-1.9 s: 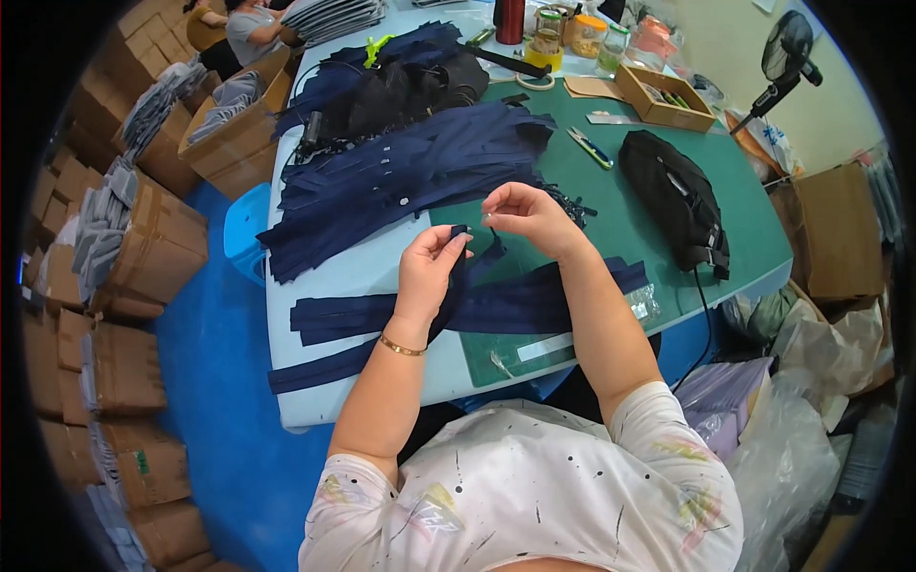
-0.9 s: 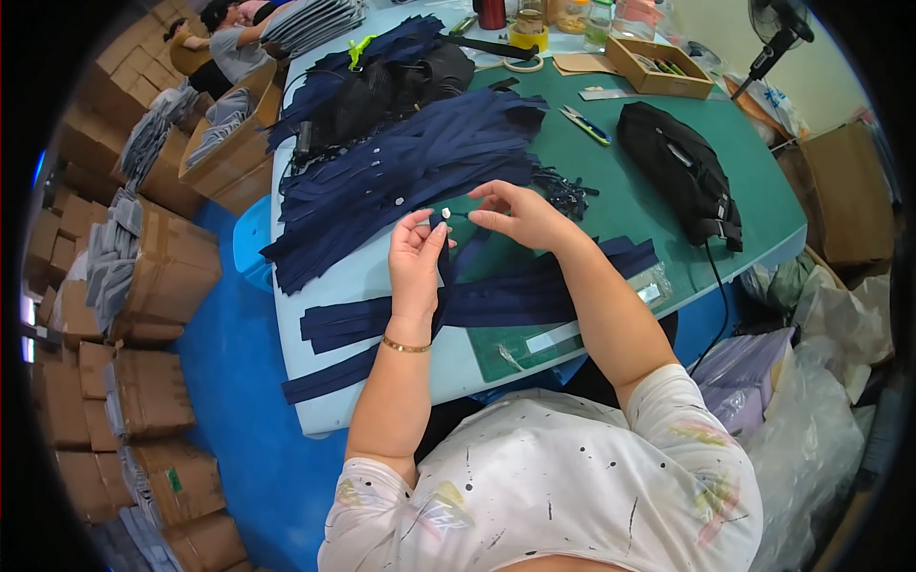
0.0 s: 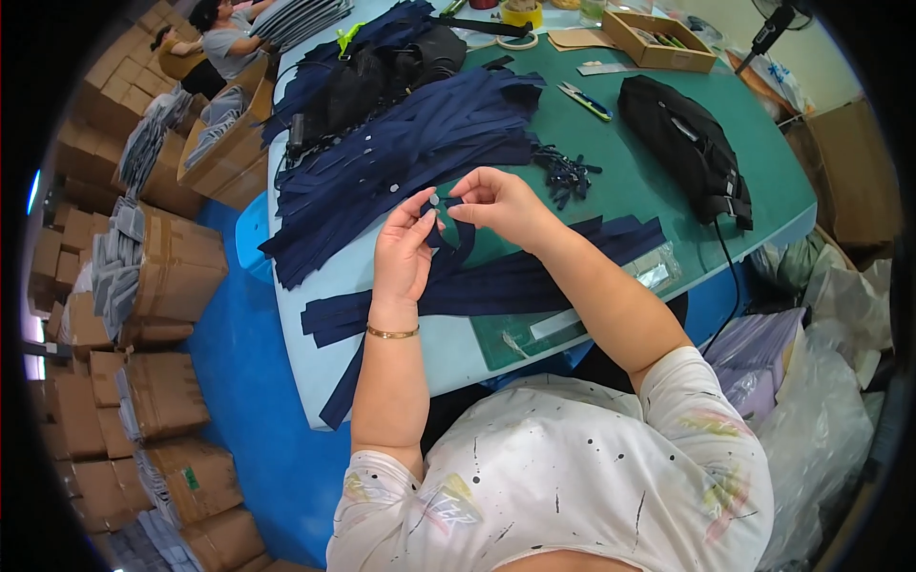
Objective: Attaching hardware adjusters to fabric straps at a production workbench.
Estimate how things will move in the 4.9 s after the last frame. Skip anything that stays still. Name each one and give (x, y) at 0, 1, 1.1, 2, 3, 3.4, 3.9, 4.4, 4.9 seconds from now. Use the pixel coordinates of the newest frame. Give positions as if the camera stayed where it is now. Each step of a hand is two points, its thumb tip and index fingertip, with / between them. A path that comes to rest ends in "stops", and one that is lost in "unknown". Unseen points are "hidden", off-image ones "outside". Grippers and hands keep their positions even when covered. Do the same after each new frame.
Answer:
navy zipper strap: (439, 269) (444, 265) (440, 267) (379, 311) (372, 319) (369, 322) stops
left hand: (427, 214)/(428, 190) (438, 215)/(436, 197) (436, 219)/(433, 203) (453, 221)/(462, 226) (452, 224)/(455, 220) (453, 230)/(454, 234) (447, 224)/(451, 224) (451, 221)/(460, 220) (445, 225)/(451, 228)
right hand: (454, 212)/(455, 199) (459, 210)/(451, 186) (458, 213)/(445, 184) (460, 210)/(451, 192) (454, 213)/(457, 207) (455, 220)/(461, 215) (456, 212)/(464, 207) (455, 215)/(463, 209) (448, 225)/(455, 218)

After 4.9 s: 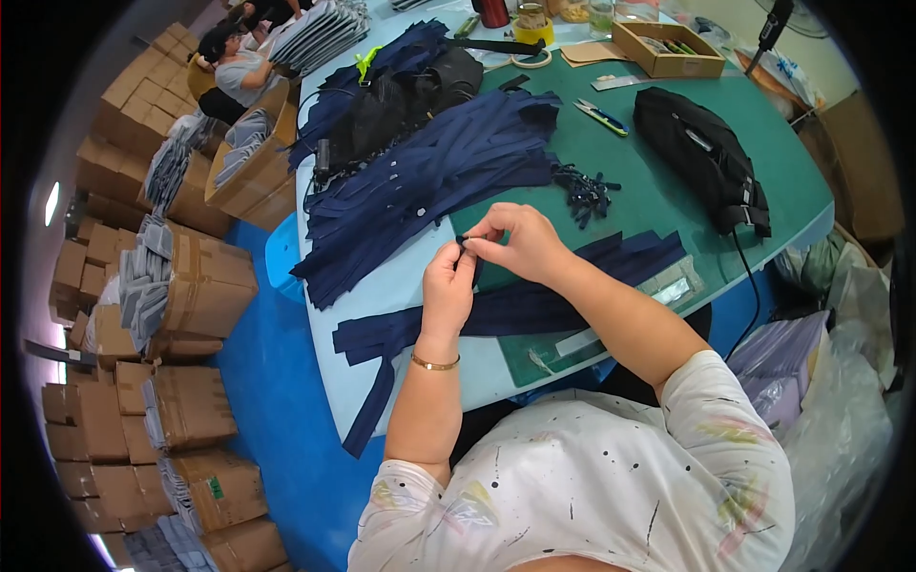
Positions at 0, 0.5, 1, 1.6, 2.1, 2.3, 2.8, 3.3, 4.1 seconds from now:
navy zipper strap: (396, 343) (397, 345) (388, 344) (391, 346) (388, 347) (390, 346) (395, 343) (402, 343) (414, 168)
metal slider with navy pull: (462, 242) (469, 237) (480, 245) (485, 241) (480, 246) (483, 240) (481, 239) (482, 233) (399, 165)
left hand: (471, 247)/(477, 250) (473, 246)/(484, 251) (480, 256)/(477, 265) (481, 256)/(482, 258) (480, 259)/(480, 263) (482, 256)/(486, 258) (477, 250)/(486, 253) (476, 234)/(484, 233) (381, 215)/(362, 200)
right hand: (474, 247)/(480, 241) (479, 242)/(483, 233) (496, 249)/(495, 240) (497, 244)/(499, 236) (493, 252)/(493, 242) (496, 246)/(497, 238) (504, 208)/(499, 204) (489, 234)/(483, 208) (485, 122)/(482, 109)

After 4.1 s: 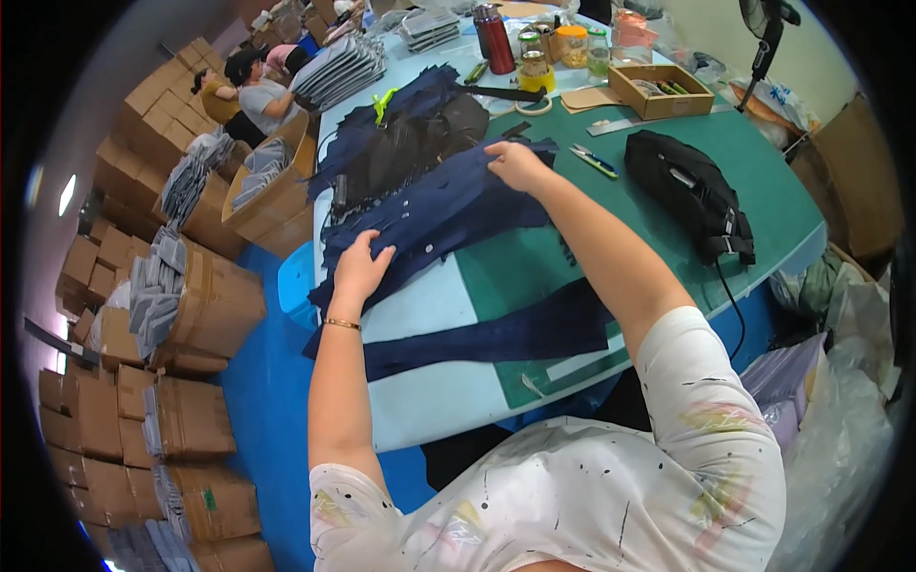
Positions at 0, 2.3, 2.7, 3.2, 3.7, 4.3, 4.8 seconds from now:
navy zipper strap: hidden (529, 312) (531, 328) (440, 310) (423, 298) (418, 311) (417, 312)
metal slider with navy pull: hidden hidden hidden hidden (599, 234) (525, 262) (500, 260)
left hand: (391, 249)/(374, 234) (524, 298)/(524, 286) (522, 311)/(524, 301) (359, 253)/(374, 251) (515, 280)/(517, 274) (511, 284)/(514, 275) (500, 275)/(507, 268)
right hand: (487, 167)/(485, 154) (546, 290)/(546, 278) (537, 301)/(537, 292) (592, 237)/(588, 229) (600, 240)/(597, 228) (529, 271)/(524, 258) (514, 267)/(511, 257)

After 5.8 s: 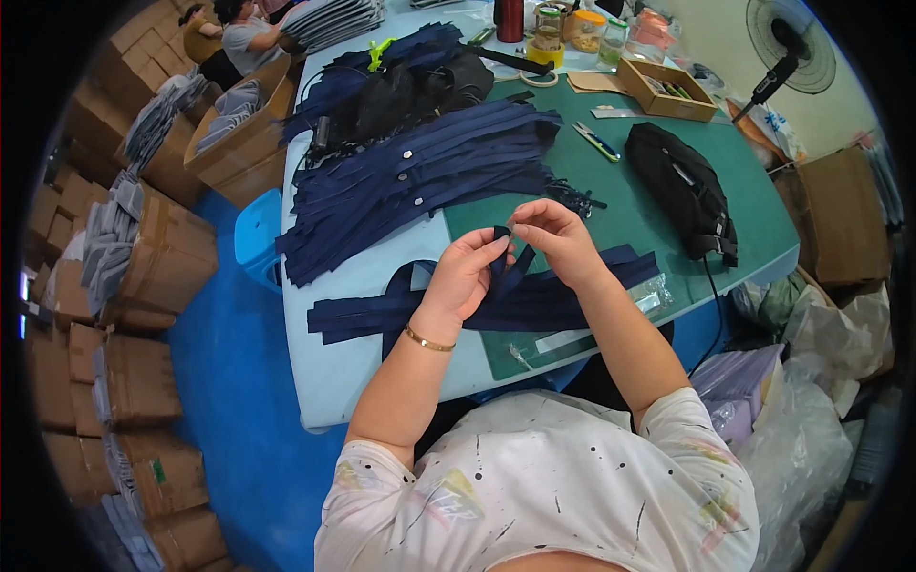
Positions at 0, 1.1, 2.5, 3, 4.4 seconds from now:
metal slider with navy pull: (512, 229) (509, 228) (484, 220) (496, 239) (503, 235)
left hand: (500, 240)/(507, 232) (500, 240)/(503, 234) (476, 228)/(481, 210) (490, 246)/(499, 233) (500, 255)/(500, 261)
right hand: (519, 233)/(518, 219) (519, 231)/(519, 218) (498, 228)/(500, 227) (505, 246)/(510, 249) (513, 243)/(504, 228)

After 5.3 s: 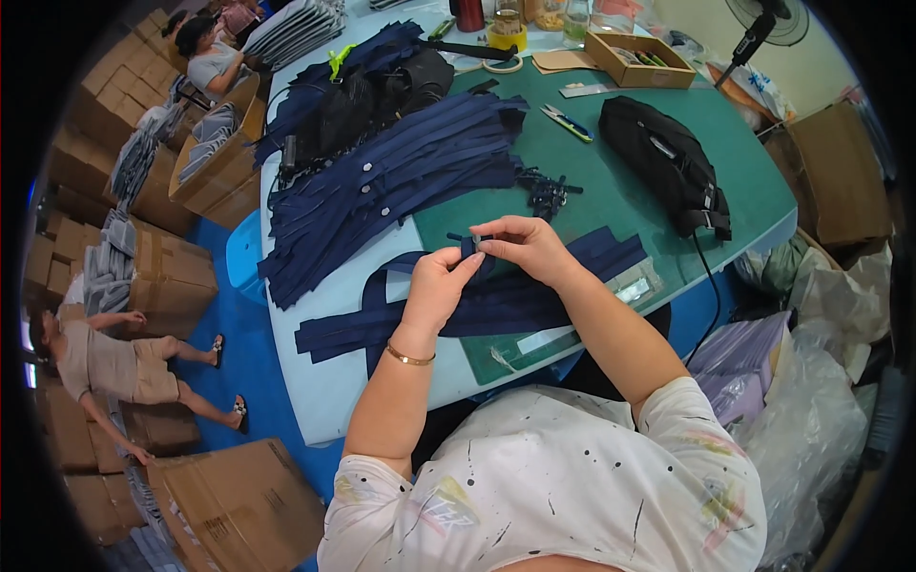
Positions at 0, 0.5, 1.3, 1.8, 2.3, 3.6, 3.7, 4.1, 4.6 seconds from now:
navy zipper strap: (378, 276) (379, 275) (378, 270) (379, 268) (378, 271) (357, 172) (357, 172) hidden hidden
navy zipper strap: hidden hidden hidden hidden hidden hidden hidden (566, 287) (576, 239)
left hand: (477, 258)/(479, 263) (479, 257)/(476, 266) (476, 259)/(472, 259) (476, 258)/(468, 264) (477, 258)/(476, 261) (424, 233)/(414, 209) (446, 257)/(443, 235) (545, 289)/(539, 268) (547, 285)/(548, 236)
right hand: (485, 247)/(474, 232) (484, 247)/(474, 237) (481, 246)/(478, 241) (483, 248)/(484, 238) (486, 245)/(483, 239) (554, 129)/(551, 117) (563, 150)/(557, 138) (634, 254)/(638, 240) (654, 199)/(667, 192)

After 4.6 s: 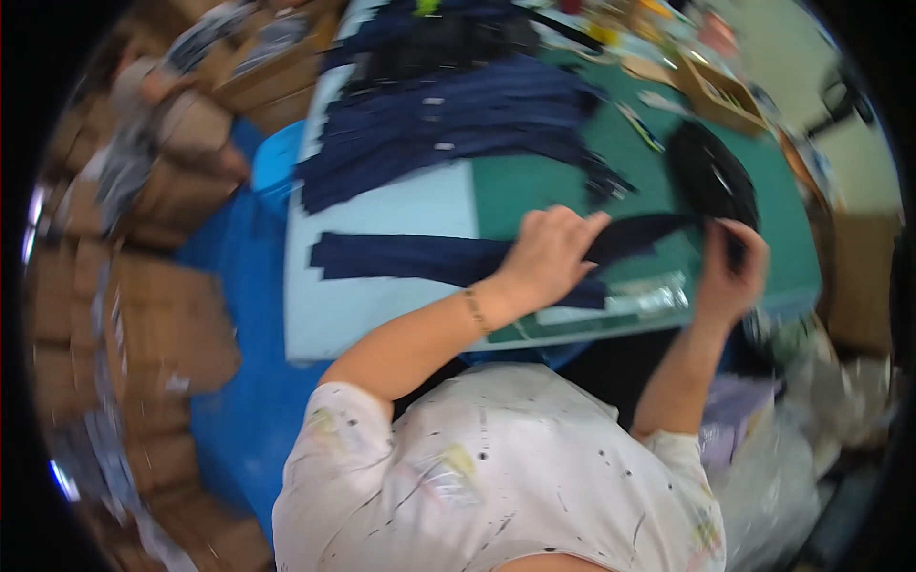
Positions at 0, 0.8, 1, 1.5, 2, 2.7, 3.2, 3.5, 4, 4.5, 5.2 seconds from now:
navy zipper strap: (630, 233) (477, 293) (481, 283) (482, 266) (474, 277) (459, 267) (470, 266) stops
metal slider with navy pull: hidden hidden hidden hidden hidden hidden hidden (605, 162) (547, 154) (493, 166) (488, 170)
left hand: (585, 268)/(605, 221) (503, 205)/(487, 173) (515, 188)/(512, 181) (508, 179)/(505, 177) (480, 163)/(490, 168) (459, 173)/(464, 166) (479, 185)/(482, 179) (481, 186)/(485, 180) (489, 185)/(496, 180) (478, 181)/(486, 178) (475, 180)/(481, 169)
right hand: (712, 224)/(726, 222) (495, 212)/(500, 187) (506, 201)/(513, 177) (525, 173)/(525, 166) (514, 172)/(513, 170) (599, 180)/(598, 171) (593, 185)/(598, 170) (605, 174)/(610, 175) (550, 149)/(548, 149) (495, 165)/(487, 160) (489, 174)/(483, 163)

